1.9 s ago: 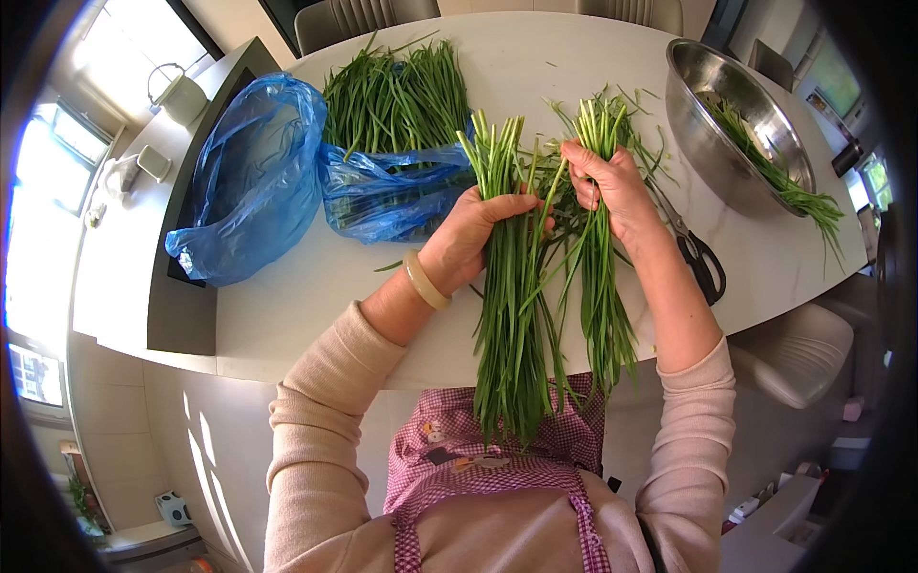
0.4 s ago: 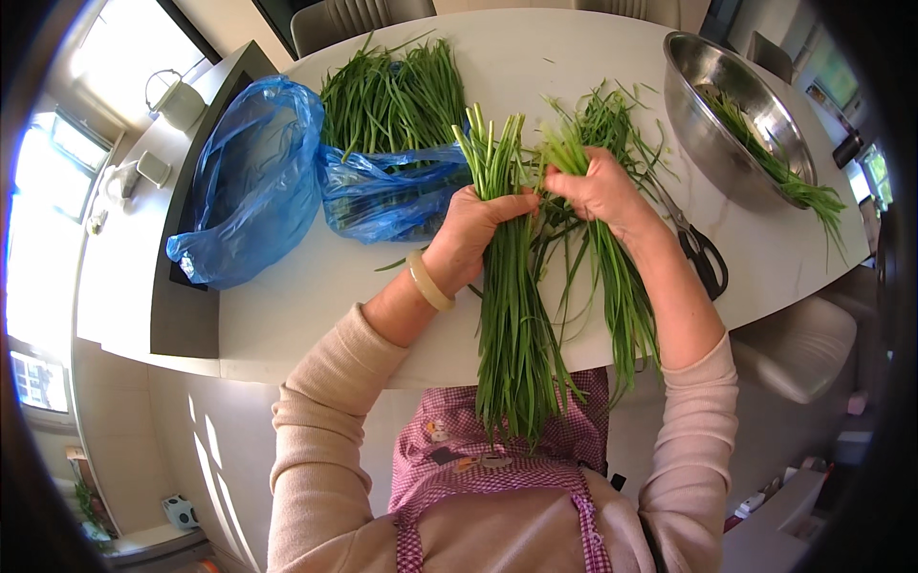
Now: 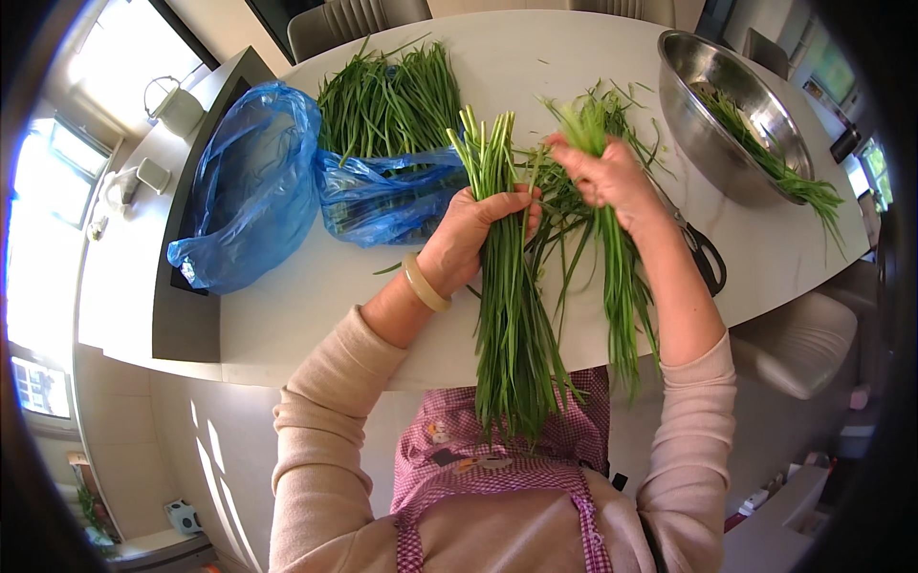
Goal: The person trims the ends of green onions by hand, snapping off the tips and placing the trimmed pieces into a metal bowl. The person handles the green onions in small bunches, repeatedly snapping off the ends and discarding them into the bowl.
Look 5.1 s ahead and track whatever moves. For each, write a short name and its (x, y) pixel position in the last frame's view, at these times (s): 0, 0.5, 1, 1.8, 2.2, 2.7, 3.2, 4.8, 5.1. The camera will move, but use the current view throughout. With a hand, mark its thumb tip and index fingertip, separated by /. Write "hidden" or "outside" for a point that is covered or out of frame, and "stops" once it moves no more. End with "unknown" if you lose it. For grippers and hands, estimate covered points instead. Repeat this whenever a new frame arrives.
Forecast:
bunch of green onions with pale stems: (618, 246) (602, 254) (628, 246) (601, 241) (600, 250) (600, 255) (615, 241) (602, 252) (615, 244)
right hand: (557, 150)/(550, 148) (542, 164)/(534, 173) (582, 141)/(581, 146) (591, 112)/(573, 123) (556, 150)/(551, 163) (547, 171)/(534, 171) (585, 127)/(587, 130) (555, 157)/(552, 159) (571, 136)/(565, 150)

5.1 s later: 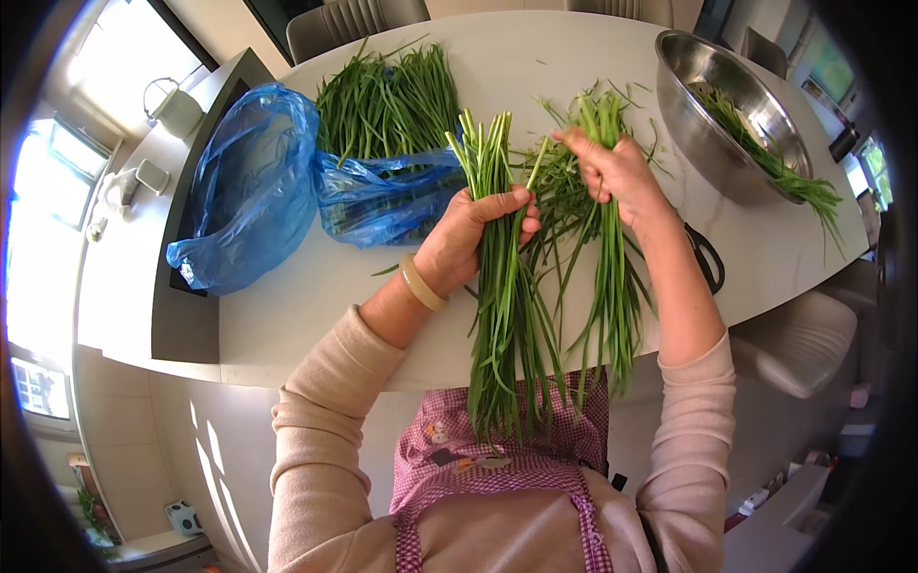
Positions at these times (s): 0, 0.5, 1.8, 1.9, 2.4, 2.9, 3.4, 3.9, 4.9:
bunch of green onions with pale stems: (612, 244) (595, 258) (603, 258) (612, 244) (596, 256) (596, 256) (597, 258) (597, 255) (596, 250)
right hand: (568, 136)/(562, 150) (536, 171)/(537, 175) (548, 167)/(551, 170) (576, 138)/(577, 137) (537, 164)/(539, 171) (539, 163)/(542, 172) (538, 165)/(538, 173) (541, 166)/(538, 171) (557, 144)/(552, 159)

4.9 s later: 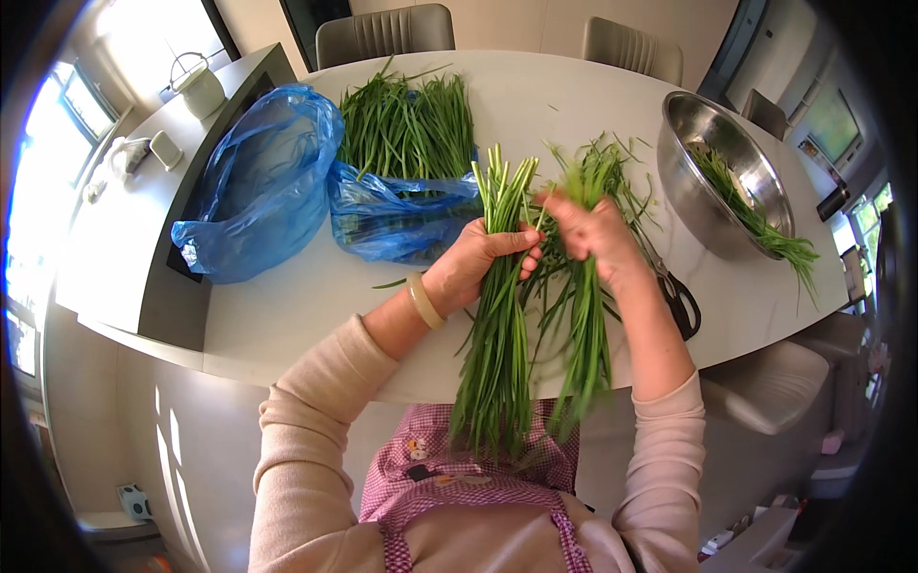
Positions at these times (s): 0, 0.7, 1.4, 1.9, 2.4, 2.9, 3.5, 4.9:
bunch of green onions with pale stems: (587, 289) (585, 288) (601, 279) (586, 293) (586, 293) (588, 294) (611, 284) (585, 292)
right hand: (563, 189)/(557, 202) (558, 193)/(557, 209) (632, 159)/(632, 161) (545, 206)/(546, 209) (542, 207)/(542, 211) (549, 207)/(547, 213) (588, 180)/(582, 171) (565, 190)/(557, 189)

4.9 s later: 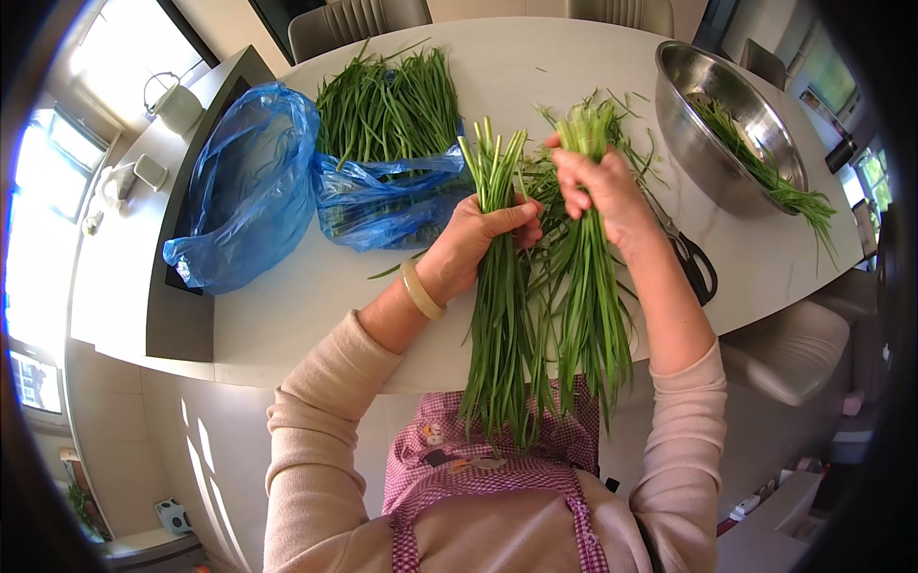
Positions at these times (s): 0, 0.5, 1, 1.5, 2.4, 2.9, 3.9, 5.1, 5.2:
left hand: (530, 208)/(533, 207) (515, 189)/(522, 197) (514, 194)/(517, 196) (515, 195)/(516, 185) (520, 199)/(518, 192) stops
right hand: (556, 153)/(549, 153) (549, 170)/(554, 175) (553, 158)/(551, 154) (536, 171)/(541, 178) (555, 153)/(560, 161) (556, 147)/(548, 158) (546, 163)/(552, 170) (560, 154)/(560, 155) (574, 141)/(573, 145)

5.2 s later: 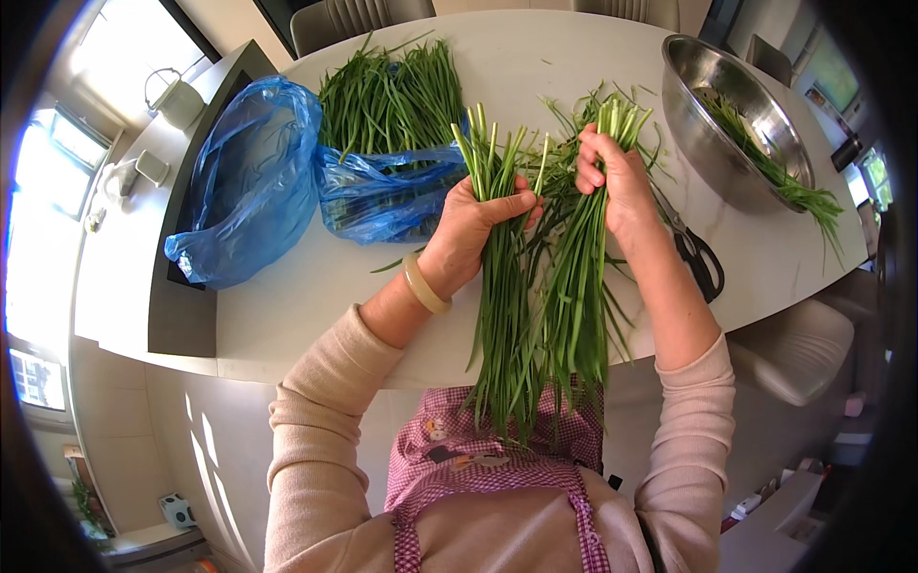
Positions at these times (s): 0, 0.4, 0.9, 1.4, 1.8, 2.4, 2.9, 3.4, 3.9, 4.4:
bunch of green onions with pale stems: (582, 251) (585, 256) (594, 249) (594, 260) (608, 248) (593, 258) (588, 253) (581, 261) (593, 252) (587, 260)
left hand: (528, 192)/(524, 183) (530, 191)/(529, 187) (498, 169)/(507, 176) (534, 192)/(532, 191) (526, 189)/(526, 184) (522, 186)/(529, 187) (522, 185)/(525, 184) (537, 202)/(536, 199) (520, 186)/(527, 189) (523, 189)/(528, 193)
right hand: (580, 134)/(579, 138) (560, 146)/(555, 155) (592, 127)/(587, 139) (544, 168)/(550, 176) (593, 127)/(594, 116) (546, 162)/(542, 171) (568, 135)/(557, 144) (541, 165)/(542, 169) (570, 143)/(571, 142) (543, 162)/(543, 170)

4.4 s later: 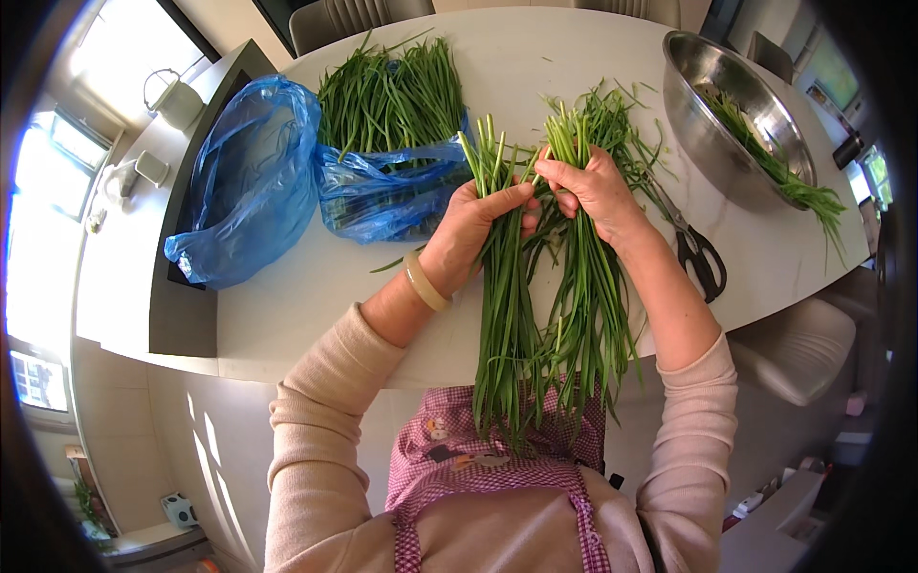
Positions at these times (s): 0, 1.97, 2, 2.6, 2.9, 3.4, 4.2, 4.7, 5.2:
bunch of green onions with pale stems: (588, 258) (602, 248) (600, 249) (589, 260) (593, 251) (589, 260) (604, 250) (592, 259) (620, 248)
right hand: (543, 159)/(543, 167) (583, 129)/(582, 130) (574, 134)/(572, 136) (542, 164)/(537, 174) (567, 129)/(565, 151) (539, 163)/(538, 169) (572, 140)/(576, 142) (540, 167)/(541, 173) (582, 135)/(583, 133)

